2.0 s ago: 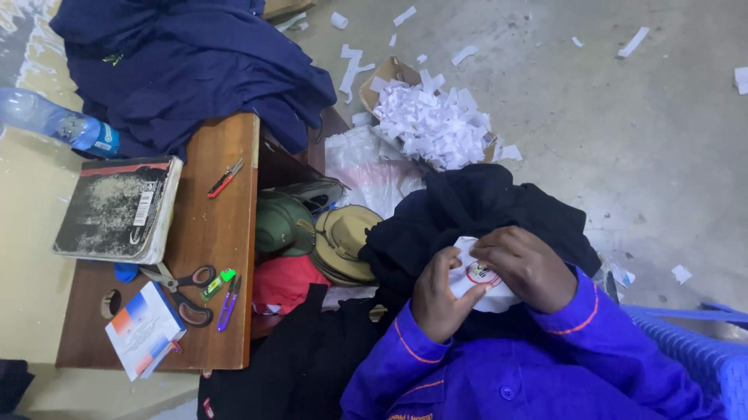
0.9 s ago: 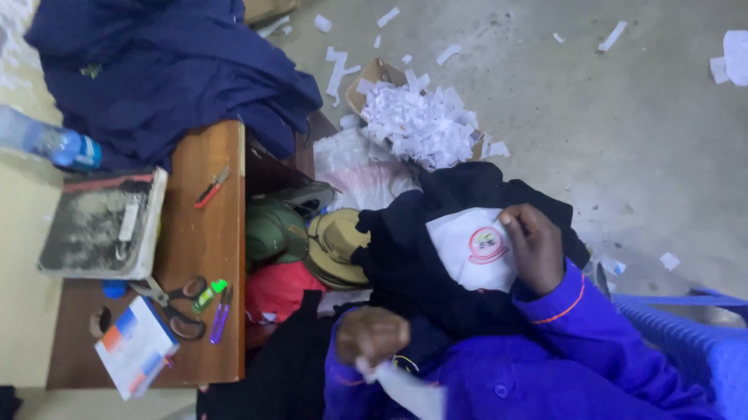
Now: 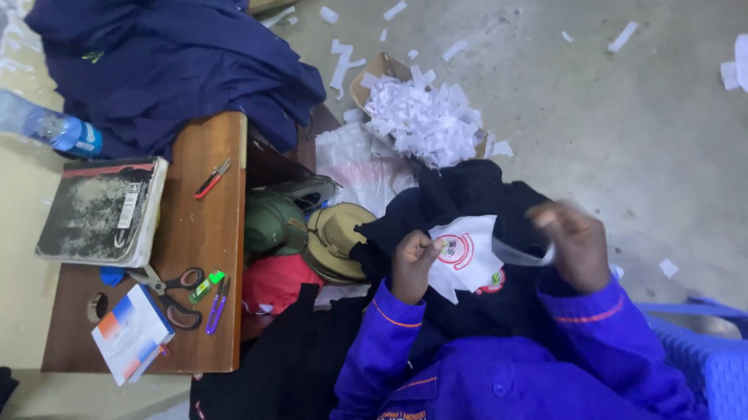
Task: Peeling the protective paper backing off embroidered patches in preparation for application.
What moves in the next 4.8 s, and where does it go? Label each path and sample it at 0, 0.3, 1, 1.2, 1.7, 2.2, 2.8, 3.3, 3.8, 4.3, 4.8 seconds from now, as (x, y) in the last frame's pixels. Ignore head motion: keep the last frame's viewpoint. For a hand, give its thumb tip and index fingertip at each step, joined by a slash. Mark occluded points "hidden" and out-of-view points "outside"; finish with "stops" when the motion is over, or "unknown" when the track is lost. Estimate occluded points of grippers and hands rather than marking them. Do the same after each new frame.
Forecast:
embroidered patch with white backing: (453, 250) (460, 252) (471, 251) (464, 259) (463, 257) (461, 253) (467, 255) (520, 221) (475, 253) (473, 263) (487, 250)
black garment with red logo: (479, 228) (482, 227) (474, 221) (474, 225) (478, 226) (474, 224) (472, 220) (452, 246) (468, 222) (471, 223) (457, 227)
bunch of torn white paper strips: (520, 253) (517, 270) (511, 309) (547, 282) (510, 314) (500, 306) (501, 305) (420, 376) hidden hidden hidden
left hand: (440, 241)/(430, 254) (450, 242)/(440, 250) (490, 278)/(494, 271) (462, 280)/(468, 279) (457, 280)/(463, 278) (488, 299)/(475, 271) (479, 283)/(476, 279) (463, 317)/(457, 317) (485, 300)/(475, 275) (484, 297)/(492, 290) (475, 301)/(479, 305)
right hand: (535, 214)/(532, 213) (501, 266)/(484, 262) (502, 257)/(493, 259) (552, 223)/(542, 232) (479, 277)/(465, 273) (483, 273)/(473, 266) (494, 278)/(476, 266) (578, 218)/(572, 232) (497, 279)/(486, 268) (493, 296)/(489, 283) (539, 245)/(517, 247)

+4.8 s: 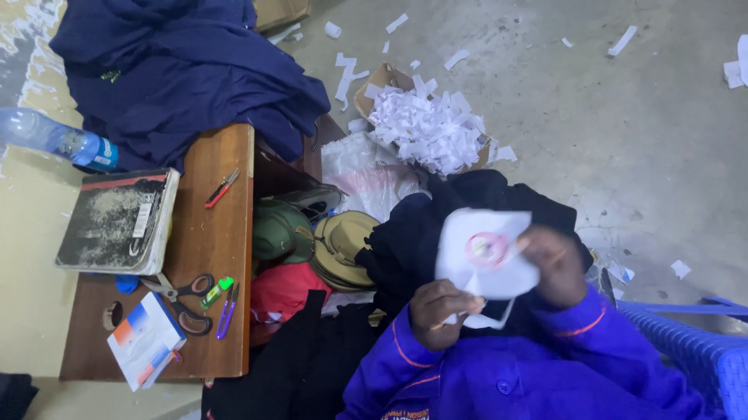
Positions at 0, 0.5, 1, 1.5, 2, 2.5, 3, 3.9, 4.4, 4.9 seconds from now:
embroidered patch with white backing: (486, 250) (488, 250) (488, 269) (485, 274) (493, 282) (493, 261) (487, 268) (489, 253) (520, 221) (493, 262)
black garment with red logo: (456, 228) (458, 236) (466, 226) (467, 224) (467, 224) (466, 220) (468, 223) (456, 221) (445, 245) (463, 225)
bunch of torn white paper strips: hidden (404, 298) (436, 277) (440, 284) (444, 292) (449, 301) (478, 300) (522, 299) (526, 277) (526, 305)
left hand: (475, 299)/(479, 303) (423, 276)/(406, 265) (456, 257)/(451, 259) (475, 280)/(473, 261) (487, 274)/(483, 272) (444, 284)/(444, 282) (481, 275)/(468, 267) (472, 265)/(456, 256) (495, 377)/(490, 382) (423, 269)/(430, 277)
right hand: (537, 244)/(516, 246) (513, 249)/(513, 258) (521, 269)/(517, 272) (504, 266)/(495, 262) (484, 269)/(486, 252) (495, 255)/(504, 247) (482, 256)/(484, 251) (498, 233)/(496, 243) (545, 204)/(543, 213) (502, 253)/(505, 244)

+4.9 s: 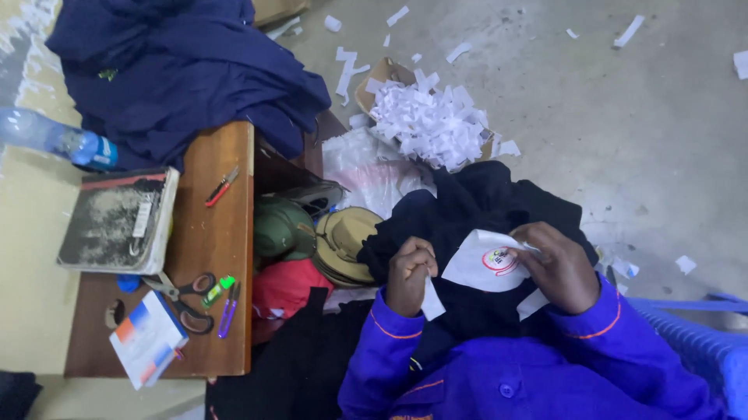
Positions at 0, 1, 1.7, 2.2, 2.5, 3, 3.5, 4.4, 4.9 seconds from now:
embroidered patch with white backing: (498, 259) (488, 276) (476, 282) (454, 253) (452, 256) (487, 287) (499, 289) (506, 297) (511, 276)
bunch of torn white paper strips: (532, 303) (496, 290) (496, 299) (561, 234) (518, 279) (517, 254) (509, 252) (498, 252) (525, 269)
left hand: (427, 267)/(434, 274) (484, 269)/(475, 272) (461, 265)/(465, 252) (457, 248)/(446, 259) (441, 244)/(447, 255) (473, 287)/(466, 274) (491, 280)/(486, 270) (504, 291)/(512, 287) (409, 269)/(415, 272)
right hand: (507, 250)/(511, 241) (488, 237)/(488, 237) (485, 240)/(484, 235) (590, 214)/(572, 211) (490, 278)/(491, 252) (516, 291)/(511, 283) (512, 279)/(493, 277) (515, 282)/(491, 275) (530, 256)/(519, 269)

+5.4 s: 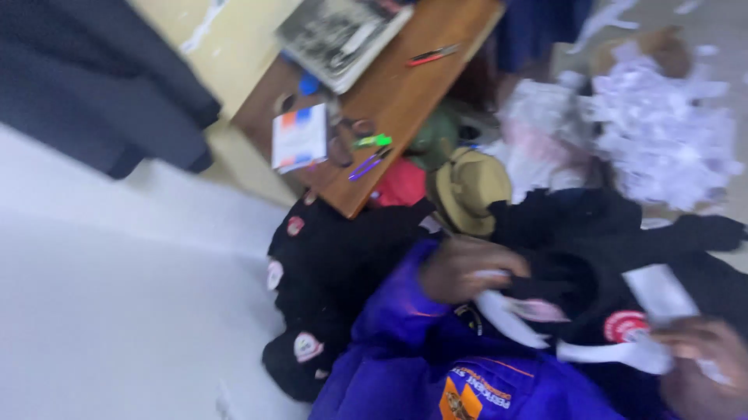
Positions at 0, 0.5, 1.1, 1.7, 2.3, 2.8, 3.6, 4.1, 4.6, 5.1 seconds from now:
black garment with red logo: (549, 292) (384, 245) stops
black garment with red logo: hidden (699, 305) (699, 305) (699, 305) (699, 305) (672, 292) (668, 301) (671, 299) (653, 287) (678, 299)
embroidered patch with white backing: hidden hidden hidden hidden hidden hidden (609, 334) (633, 340) (680, 359) (641, 339)
bunch of torn white paper strips: (637, 344) (659, 309) (706, 295) (725, 139) hidden hidden hidden hidden hidden hidden
left hand: (511, 279)/(522, 275) (208, 255)/(218, 227) (728, 289)/(698, 272) (718, 162)/(722, 140) (699, 218)/(705, 221) (639, 352)/(637, 321) (607, 331)/(612, 322) (603, 325)/(627, 303) (630, 369)/(628, 370) (630, 314)/(602, 310)
right hand: (680, 341)/(663, 335) (391, 282)/(394, 271) (690, 294)/(681, 258) (739, 314)/(740, 292) (733, 359)/(731, 362) (718, 347)/(733, 357) (629, 334)/(630, 318) (657, 349)/(676, 336) (738, 350)/(723, 360) (676, 340)/(679, 329)

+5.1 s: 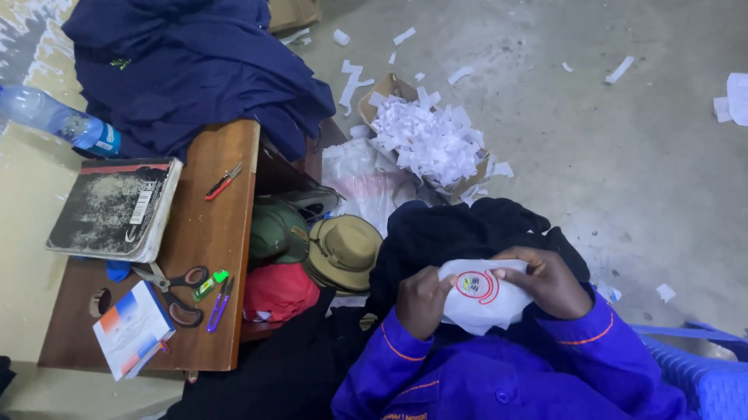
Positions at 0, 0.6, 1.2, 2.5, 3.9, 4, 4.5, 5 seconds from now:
black garment with red logo: (473, 245) (473, 240) (478, 244) (477, 230) (477, 237) (466, 237) (481, 237) (480, 237)
embroidered patch with white backing: (478, 287) (477, 285) (480, 291) (473, 265) (469, 278) (478, 277) (487, 282) (482, 283)
left hand: (459, 277)/(449, 287) (459, 274)/(447, 264) (466, 282)/(454, 270) (464, 256)/(453, 260) (446, 290)/(455, 287) (460, 294)/(462, 292) (501, 268)/(500, 269) (499, 255)/(489, 258)
right hand: (490, 272)/(487, 263) (478, 263)/(467, 260) (479, 274)/(472, 273) (477, 233)/(472, 238) (488, 284)/(494, 282) (507, 267)/(504, 264) (511, 282)/(510, 270) (511, 292)/(501, 281)

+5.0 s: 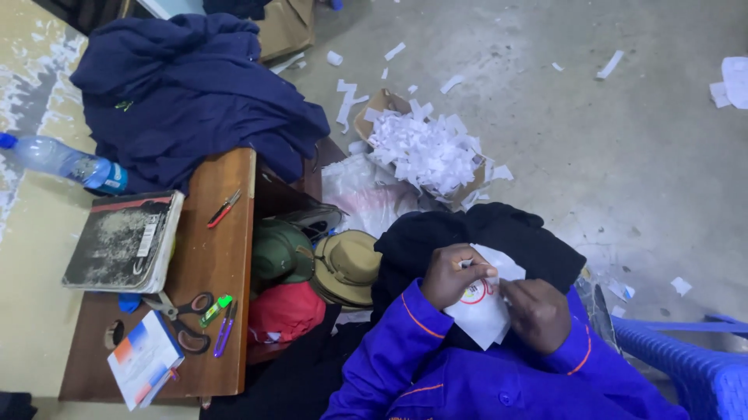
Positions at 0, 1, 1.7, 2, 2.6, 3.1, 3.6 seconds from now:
black garment with red logo: (473, 245) (486, 255) (473, 244) (475, 242) (472, 241) (473, 243) (477, 245)
embroidered patch with white backing: (477, 292) (461, 304) (471, 293) stops
bunch of torn white paper strips: hidden (410, 260) (444, 269) (454, 260) (450, 261) (460, 272) (393, 260)
left hand: (490, 263)/(482, 266) (407, 236)/(415, 244) (470, 267)/(470, 249) (473, 269)/(472, 251) (473, 261)/(470, 259) (485, 270)/(482, 270) (381, 231)/(379, 238)
right hand: (508, 299)/(496, 288) (478, 308)/(491, 317) (495, 266)/(491, 268) (501, 260)/(497, 273) (503, 260)/(503, 263) (483, 279)/(484, 278) (504, 292)/(495, 285)

